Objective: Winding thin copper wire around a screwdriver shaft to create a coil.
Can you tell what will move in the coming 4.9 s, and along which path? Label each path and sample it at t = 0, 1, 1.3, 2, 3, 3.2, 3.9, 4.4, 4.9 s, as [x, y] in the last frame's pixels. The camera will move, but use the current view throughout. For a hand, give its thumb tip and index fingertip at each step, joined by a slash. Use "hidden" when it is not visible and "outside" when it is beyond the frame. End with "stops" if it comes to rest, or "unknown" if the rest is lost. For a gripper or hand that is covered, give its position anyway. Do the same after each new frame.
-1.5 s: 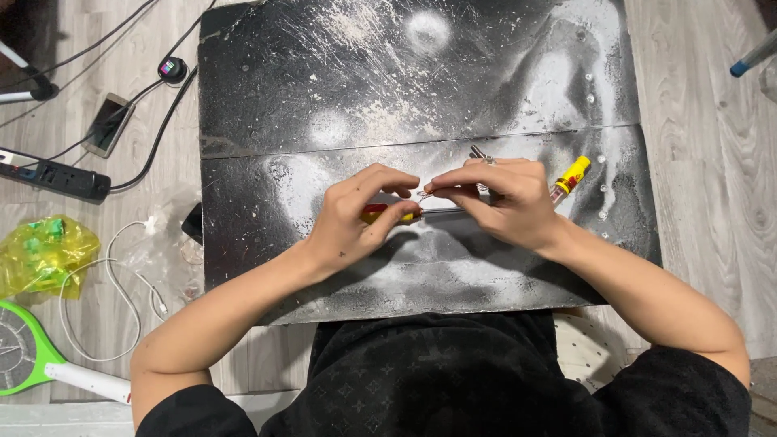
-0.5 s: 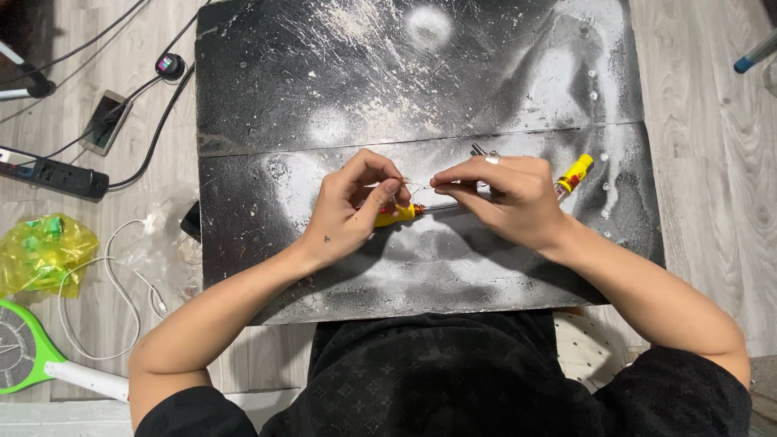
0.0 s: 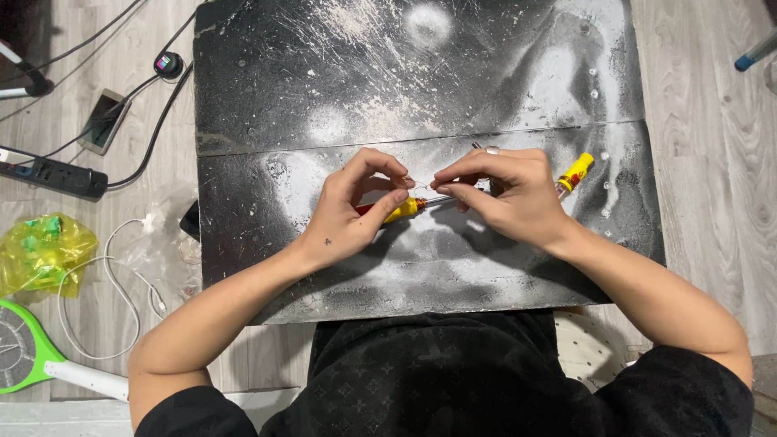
left hand: [405, 191]/[406, 171] [399, 190]/[397, 165] [404, 193]/[409, 185] [386, 169]/[400, 151] [400, 187]/[415, 183] [400, 188]/[415, 181] [394, 178]/[398, 166] [391, 178]/[407, 176] [411, 190]/[423, 182]
right hand: [442, 184]/[440, 182] [447, 186]/[432, 190] [442, 189]/[431, 192] [449, 188]/[443, 193] [457, 185]/[457, 202] [458, 187]/[457, 203] [449, 187]/[454, 197] [443, 193]/[452, 199] [441, 196]/[449, 202]

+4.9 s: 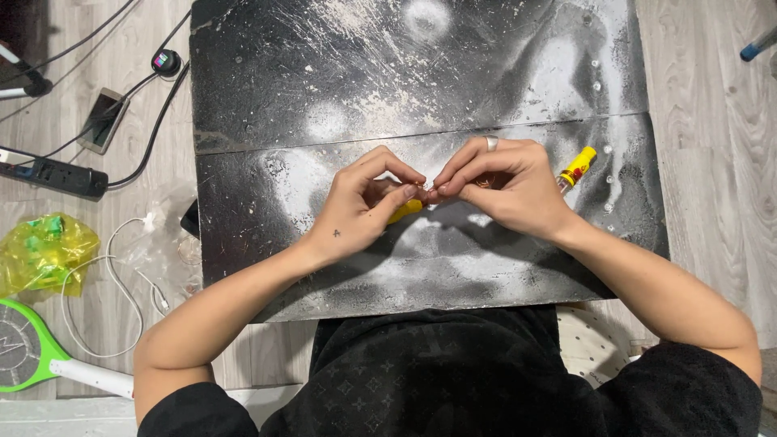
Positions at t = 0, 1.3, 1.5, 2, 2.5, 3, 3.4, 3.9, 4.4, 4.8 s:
yellow-handled screwdriver: [414, 205] [416, 202] [407, 207] [389, 213] [412, 214] stops
thin copper wire: [429, 189] [433, 194] [435, 195] [429, 202] [423, 201] [420, 202] [423, 193] [491, 169] [530, 118] [534, 127]
left hand: [410, 185]/[421, 177] [415, 196]/[420, 186] [417, 198]/[422, 198] [416, 202]/[424, 205] [400, 181]/[400, 186] [411, 181]/[411, 180] [411, 182]/[417, 180] [422, 211]/[424, 209] [431, 245]/[428, 190] [414, 226]/[413, 206]
right hand: [440, 191]/[448, 198] [446, 188]/[442, 159] [447, 188]/[453, 180] [441, 199]/[447, 193] [436, 199]/[430, 197] [433, 202]/[429, 211] [446, 198]/[440, 196] [529, 170]/[505, 163] [564, 103]/[551, 93] [555, 120]/[564, 91]

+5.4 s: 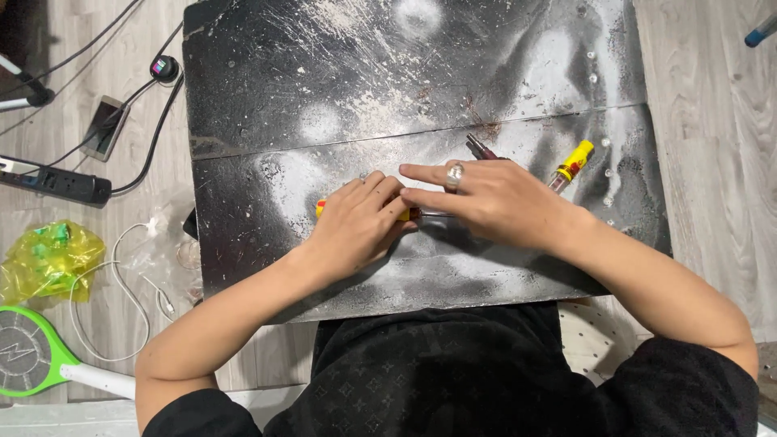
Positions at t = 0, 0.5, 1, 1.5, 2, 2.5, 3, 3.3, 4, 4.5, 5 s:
yellow-handled screwdriver: [406, 214] [402, 198] [403, 191] [392, 179] [390, 171] [423, 239] [418, 238] [412, 227] [412, 230] [412, 228] [383, 177]
thin copper wire: [483, 129] [417, 186] [416, 199] [407, 197] [408, 202] [425, 204] [421, 210] [427, 206] [419, 190] [427, 189] [413, 204]
left hand: [415, 216]/[405, 204] [406, 204]/[408, 188] [410, 201]/[411, 169] [403, 188]/[403, 166] [394, 180]/[398, 157] [422, 253]/[424, 213] [425, 256]/[420, 229] [419, 240]/[420, 228] [413, 240]/[412, 194] [418, 242]/[418, 225] [379, 173]/[382, 161]
right hand: [458, 186]/[407, 192] [468, 185]/[433, 187] [421, 201]/[419, 200] [416, 206]/[412, 204] [426, 207]/[419, 215] [431, 196]/[433, 198] [428, 196]/[434, 199] [436, 193]/[442, 195] [432, 184]/[429, 189] [443, 172]/[453, 172] [433, 204]/[434, 207]

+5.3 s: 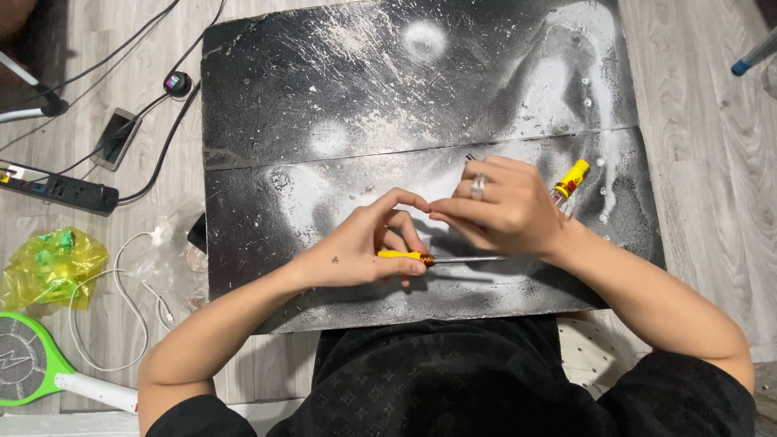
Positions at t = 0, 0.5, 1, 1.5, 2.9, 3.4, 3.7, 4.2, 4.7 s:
yellow-handled screwdriver: [425, 259] [404, 209] [387, 181] [397, 203] [365, 207] [373, 219] [367, 213] [363, 210] [381, 230]
thin copper wire: [430, 218] [433, 208] [423, 215] [425, 206] [431, 204] [422, 212] [419, 209] [414, 213] [415, 203]
left hand: [423, 268]/[426, 210] [411, 220]/[409, 210] [388, 187]/[386, 179] [386, 192]/[403, 185] [408, 219]/[396, 215] [416, 226]/[401, 222] [402, 216]/[396, 219] [396, 211]/[390, 217] [408, 231]/[408, 229]
right hand: [436, 204]/[442, 207] [443, 193]/[454, 196] [434, 205]/[438, 209] [438, 199]/[435, 202] [437, 214]/[436, 184] [420, 220]/[421, 204] [428, 205]/[423, 194] [432, 209]/[432, 200] [433, 201]/[433, 193]

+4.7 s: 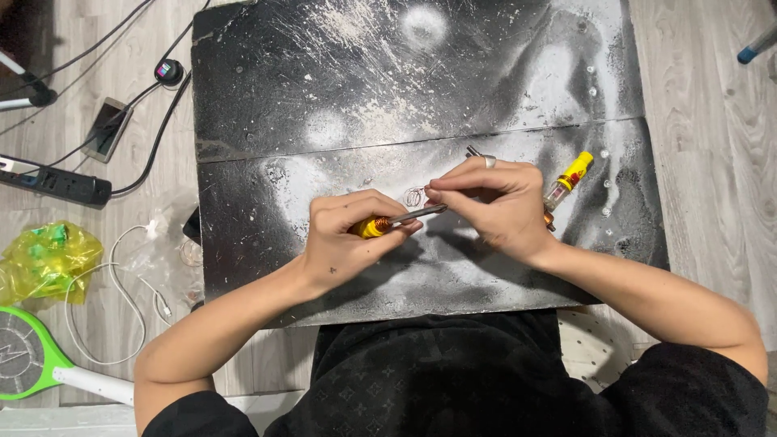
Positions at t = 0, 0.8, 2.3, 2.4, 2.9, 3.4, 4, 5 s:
yellow-handled screwdriver: [381, 225] [382, 218] [333, 181] [332, 179] [354, 195] [375, 220] [377, 219] [365, 204]
thin copper wire: [416, 197] [422, 236] [525, 86] [527, 84] [490, 159] [434, 205] [427, 213] [456, 205]
left hand: [409, 226]/[409, 224] [408, 221]/[408, 220] [367, 172]/[362, 173] [366, 170]/[359, 169] [401, 214]/[385, 167] [412, 228]/[413, 205] [407, 210]/[412, 212] [404, 195]/[406, 192]
right hand: [435, 194]/[435, 187] [434, 217]/[428, 210] [544, 83]/[550, 77] [549, 77]/[554, 74] [511, 145]/[525, 143] [454, 200]/[466, 188] [435, 213]/[437, 214] [451, 184]/[441, 174]

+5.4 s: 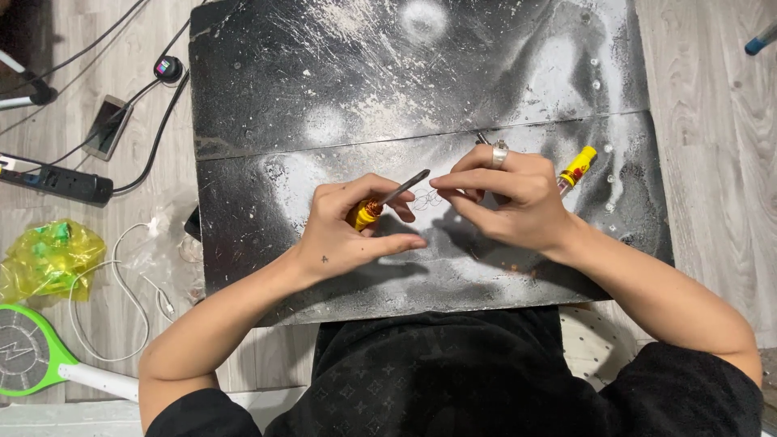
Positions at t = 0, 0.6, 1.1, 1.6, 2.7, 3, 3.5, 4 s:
yellow-handled screwdriver: [373, 208] [367, 203] [369, 205] [373, 206] [378, 217] [378, 219] [374, 229] [369, 218]
thin copper wire: [430, 197] [422, 197] [426, 198] [423, 203] [420, 212] [425, 212] [425, 204] [420, 197]
left hand: [422, 236]/[410, 199] [401, 203]/[405, 200] [407, 207]/[404, 204] [417, 212]/[406, 200] [416, 220]/[416, 201] [410, 218]/[409, 210] [417, 221]/[408, 222] [404, 210]/[402, 207]
right hand: [447, 185]/[440, 188] [442, 199]/[441, 197] [444, 196]/[449, 197] [439, 204]/[442, 206] [436, 211]/[437, 213] [440, 211]/[436, 211] [438, 198]/[441, 204] [437, 201]/[441, 204]

